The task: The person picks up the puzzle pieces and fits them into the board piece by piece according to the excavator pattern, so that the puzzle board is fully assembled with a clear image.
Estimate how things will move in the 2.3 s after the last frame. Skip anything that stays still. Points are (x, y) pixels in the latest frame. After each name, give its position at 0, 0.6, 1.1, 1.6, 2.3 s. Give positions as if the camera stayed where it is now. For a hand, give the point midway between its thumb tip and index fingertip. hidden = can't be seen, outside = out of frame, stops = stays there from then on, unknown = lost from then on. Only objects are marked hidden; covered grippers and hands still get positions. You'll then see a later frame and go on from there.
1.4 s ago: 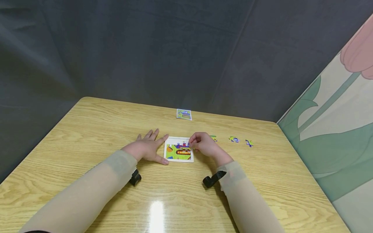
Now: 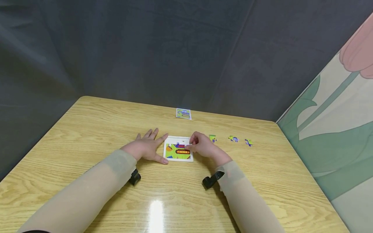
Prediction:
right hand: (193, 145) (216, 137) (218, 137) (219, 139) unknown

